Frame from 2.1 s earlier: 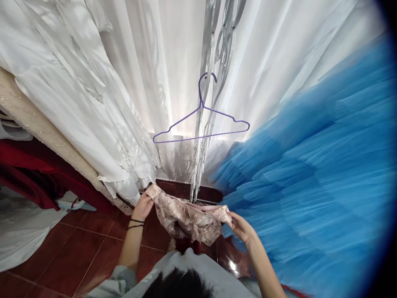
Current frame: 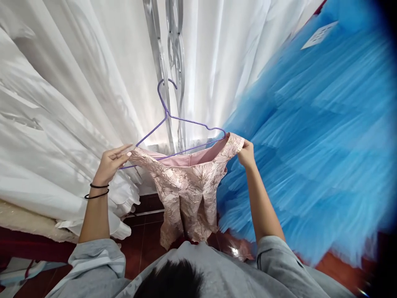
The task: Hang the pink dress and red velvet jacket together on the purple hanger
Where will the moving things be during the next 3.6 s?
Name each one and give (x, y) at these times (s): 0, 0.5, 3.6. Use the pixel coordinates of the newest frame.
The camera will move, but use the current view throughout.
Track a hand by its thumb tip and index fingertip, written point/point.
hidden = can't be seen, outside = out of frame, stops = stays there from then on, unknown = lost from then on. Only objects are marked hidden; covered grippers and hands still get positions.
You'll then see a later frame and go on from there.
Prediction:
pink brocade dress: (188, 189) (181, 187) (178, 187)
red velvet jacket: (183, 261) (183, 261) (187, 229)
left hand: (132, 155)/(132, 149) (126, 151)/(125, 150) (190, 224)/(187, 213)
right hand: (227, 142)/(227, 138) (208, 134)/(214, 135) (185, 214)/(187, 216)

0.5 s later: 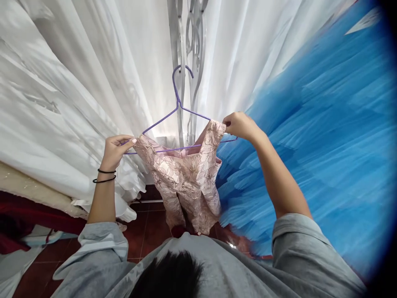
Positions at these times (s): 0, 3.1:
red velvet jacket: (180, 231) (190, 220)
left hand: (136, 142)/(135, 141) (193, 218)/(190, 207)
right hand: (219, 130)/(226, 131) (188, 208)/(190, 210)

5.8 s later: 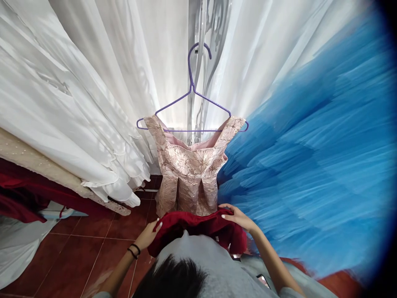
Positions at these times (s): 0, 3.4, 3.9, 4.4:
red velvet jacket: (195, 227) (183, 126) (182, 130) (180, 128)
left hand: (166, 218)/(169, 218) (128, 104)/(134, 99) (138, 112)/(139, 114) (138, 104)/(139, 108)

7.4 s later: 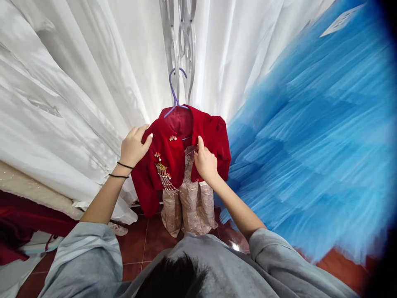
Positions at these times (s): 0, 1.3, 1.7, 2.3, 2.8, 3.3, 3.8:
left hand: (151, 135)/(150, 125) (151, 127)/(146, 117) (140, 131)/(139, 130) (139, 138)/(141, 139) (174, 136)/(178, 138) (177, 129)/(178, 132) (172, 152)/(170, 141)

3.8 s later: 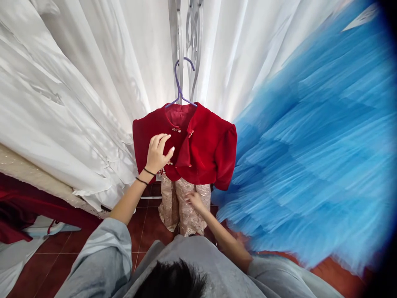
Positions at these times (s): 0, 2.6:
left hand: (172, 147)/(171, 134) (153, 188)/(152, 184)
right hand: (185, 190)/(187, 194) (201, 188)/(208, 180)

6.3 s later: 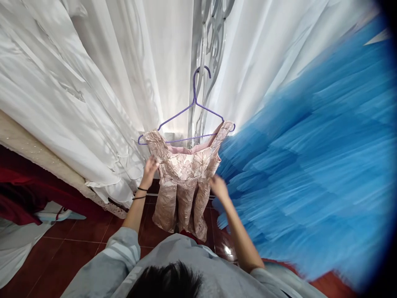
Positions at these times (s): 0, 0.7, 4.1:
pink brocade dress: (185, 178) (188, 178) (182, 212)
left hand: (159, 163)/(156, 154) (140, 133)/(142, 135) (158, 192)/(157, 197)

